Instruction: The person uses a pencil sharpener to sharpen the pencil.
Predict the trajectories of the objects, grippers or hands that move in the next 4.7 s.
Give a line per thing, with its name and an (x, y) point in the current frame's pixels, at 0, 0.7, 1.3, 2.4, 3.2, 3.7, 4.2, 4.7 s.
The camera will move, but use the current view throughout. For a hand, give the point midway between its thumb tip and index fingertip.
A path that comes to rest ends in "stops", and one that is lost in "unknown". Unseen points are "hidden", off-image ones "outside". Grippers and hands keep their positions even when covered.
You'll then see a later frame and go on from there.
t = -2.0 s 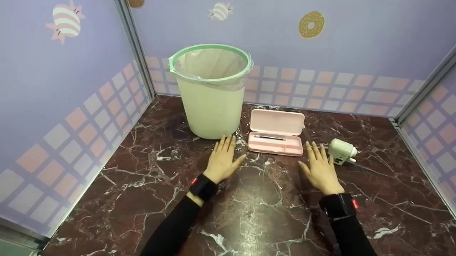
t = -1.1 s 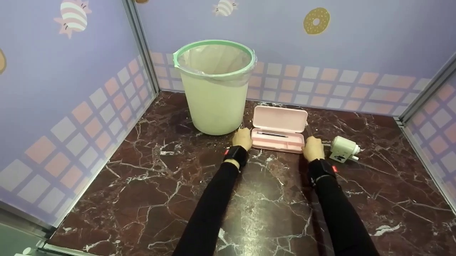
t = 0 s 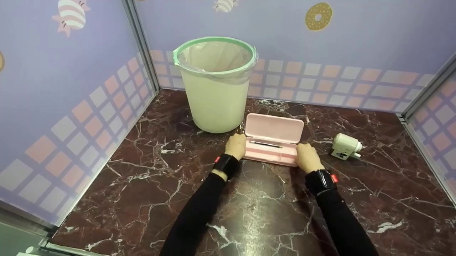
pink pencil case: (272, 140) (266, 153) stops
thin dark pencil: (266, 144) (266, 144) (260, 159) (264, 161) stops
pale green crank pencil sharpener: (346, 146) (346, 146) (346, 146) (346, 146) (344, 147) (343, 147) (343, 150) (333, 163)
left hand: (240, 139) (232, 157) (251, 152) (256, 154) (254, 149) stops
right hand: (297, 153) (291, 168) (289, 168) (290, 168) (339, 138) (340, 138) (337, 143) (328, 156)

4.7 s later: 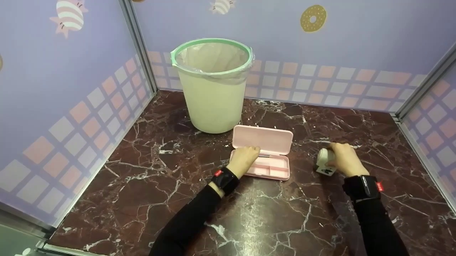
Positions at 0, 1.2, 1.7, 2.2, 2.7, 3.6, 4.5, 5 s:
thin dark pencil: (260, 156) (285, 156) (294, 159) (301, 159) stops
left hand: (251, 150) (278, 152) (286, 153) (293, 154) (297, 155) (301, 154) (308, 155) (308, 153)
right hand: (324, 154) (321, 163) stops

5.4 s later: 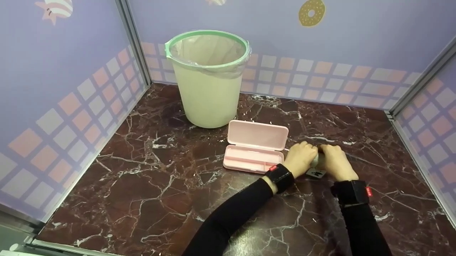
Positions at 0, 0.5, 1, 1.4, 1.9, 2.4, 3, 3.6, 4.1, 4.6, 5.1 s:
pale green crank pencil sharpener: (318, 164) (323, 164) (325, 165) stops
left hand: (308, 154) (316, 156) (321, 162) (322, 161) (323, 159) (323, 159) (324, 158) (327, 158) (324, 161) (322, 163) (326, 162)
right hand: (316, 156) (331, 165) (332, 170) (330, 176) (332, 179) (335, 173) (339, 165) (335, 153) (331, 162) (328, 170) (329, 177)

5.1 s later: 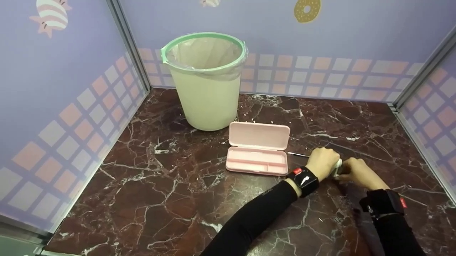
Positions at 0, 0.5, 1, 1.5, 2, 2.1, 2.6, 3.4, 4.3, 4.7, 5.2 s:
right hand: (333, 175) (340, 173) (344, 162) (342, 151) (335, 145) (335, 145) (334, 161) (330, 168) (337, 170) (342, 162) (344, 151)

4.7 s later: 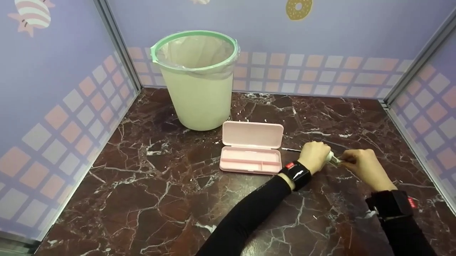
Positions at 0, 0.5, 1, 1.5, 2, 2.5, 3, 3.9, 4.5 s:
right hand: (335, 160) (337, 149) (335, 144) (328, 144) (327, 152) (324, 163) (326, 168) (337, 153) (336, 141)

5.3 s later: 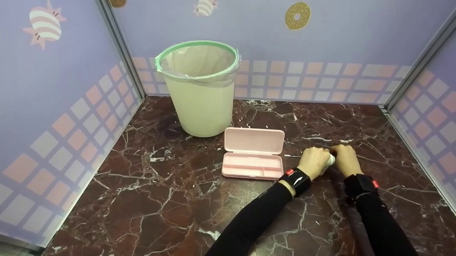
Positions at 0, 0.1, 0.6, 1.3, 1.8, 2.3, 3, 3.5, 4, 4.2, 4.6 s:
right hand: (327, 152) (327, 155) (326, 167) (331, 175) (336, 170) (338, 159) (336, 145) (333, 143) (328, 152) (327, 154) (328, 159)

